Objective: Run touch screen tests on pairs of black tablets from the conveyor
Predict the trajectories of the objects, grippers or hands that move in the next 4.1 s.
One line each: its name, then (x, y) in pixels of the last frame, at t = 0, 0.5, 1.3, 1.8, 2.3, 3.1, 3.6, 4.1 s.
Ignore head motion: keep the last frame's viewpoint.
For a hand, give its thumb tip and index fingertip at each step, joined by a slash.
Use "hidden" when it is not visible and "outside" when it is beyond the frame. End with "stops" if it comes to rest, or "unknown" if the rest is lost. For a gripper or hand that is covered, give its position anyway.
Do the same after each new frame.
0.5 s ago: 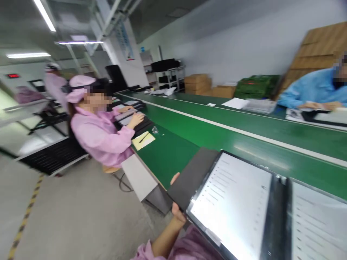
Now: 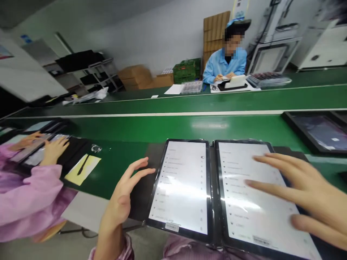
black tray with two tablets: (214, 192) (216, 188) (214, 189) (214, 186) (215, 188) (209, 188) stops
left hand: (118, 209)/(153, 174) (135, 208)/(159, 165) (126, 222)/(151, 167) (136, 205)/(160, 167) (149, 180)/(162, 158) (206, 169)/(215, 140) (193, 144)/(193, 145) (208, 134)/(200, 139)
right hand: (278, 223)/(250, 186) (302, 225)/(253, 192) (309, 250)/(257, 187) (274, 213)/(243, 181) (290, 188)/(260, 161) (257, 146)/(246, 143) (274, 140)/(250, 145) (281, 142)/(255, 150)

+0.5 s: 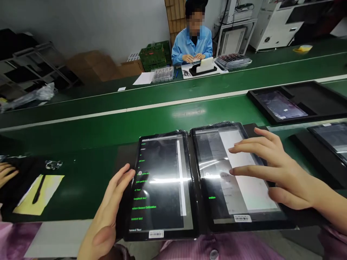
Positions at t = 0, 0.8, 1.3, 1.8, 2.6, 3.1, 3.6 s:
left hand: (101, 240)/(132, 173) outside/(121, 178) (102, 234)/(134, 175) (116, 199)/(134, 164) (183, 166)/(189, 132) (167, 141)/(170, 140) (182, 127)/(176, 132)
right hand: (273, 200)/(230, 176) (279, 219)/(233, 169) (249, 194)/(221, 167) (259, 165)/(233, 145) (229, 130)/(219, 128) (243, 121)/(223, 129) (248, 123)/(228, 134)

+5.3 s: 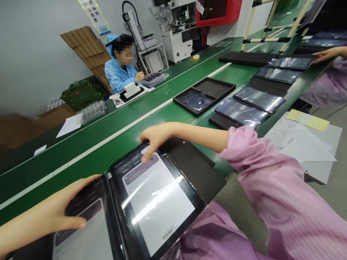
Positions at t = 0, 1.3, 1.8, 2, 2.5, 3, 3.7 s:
black tray with two tablets: (117, 220) (138, 229) (132, 234) (138, 231) (139, 228) (140, 228) (145, 225)
left hand: (93, 211)/(100, 176) (113, 212)/(123, 197) (106, 236)/(111, 185) (110, 214)/(120, 189) (114, 211)/(124, 198) (105, 203)/(122, 194) (73, 212)/(86, 190)
right hand: (145, 166)/(148, 150) (171, 160)/(173, 153) (177, 188)/(175, 181) (173, 161)/(174, 156) (170, 161)/(175, 156) (171, 160)/(172, 153) (167, 161)/(171, 152)

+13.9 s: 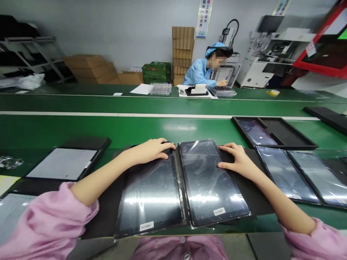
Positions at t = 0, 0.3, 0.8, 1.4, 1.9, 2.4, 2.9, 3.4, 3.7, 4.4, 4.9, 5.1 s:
left hand: (168, 155)/(175, 150) (168, 157)/(175, 151) (94, 196)/(90, 177) (122, 175)/(138, 169) (105, 192)/(120, 164) (93, 196)/(122, 170) (99, 196)/(123, 175) (112, 207)/(134, 182) (104, 219)/(118, 166) (116, 210)/(137, 180) (100, 208)/(131, 176) (110, 212)/(136, 176)
right hand: (214, 163)/(214, 148) (215, 163)/(217, 149) (248, 176)/(247, 169) (222, 188)/(214, 180) (228, 151)/(220, 141) (232, 151)/(226, 143) (239, 148)/(233, 144) (238, 148)/(235, 146) (215, 182)/(204, 167) (253, 191)/(229, 177) unknown

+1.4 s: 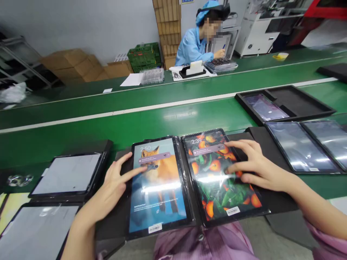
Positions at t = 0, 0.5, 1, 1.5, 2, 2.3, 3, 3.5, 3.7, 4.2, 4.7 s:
left hand: (127, 180)/(143, 169) (112, 204)/(123, 168) (99, 211)/(127, 173) (106, 209)/(129, 178) (122, 218)/(141, 184) (116, 232)/(120, 173) (127, 220)/(144, 181) (109, 223)/(138, 179) (121, 224)/(142, 177) (117, 222)/(142, 180) (91, 237)/(132, 183)
right hand: (235, 176)/(225, 168) (237, 136)/(226, 126) (241, 135)/(233, 127) (249, 131)/(241, 126) (248, 131)/(244, 128) (228, 174)/(212, 158) (272, 178)/(242, 165) unknown

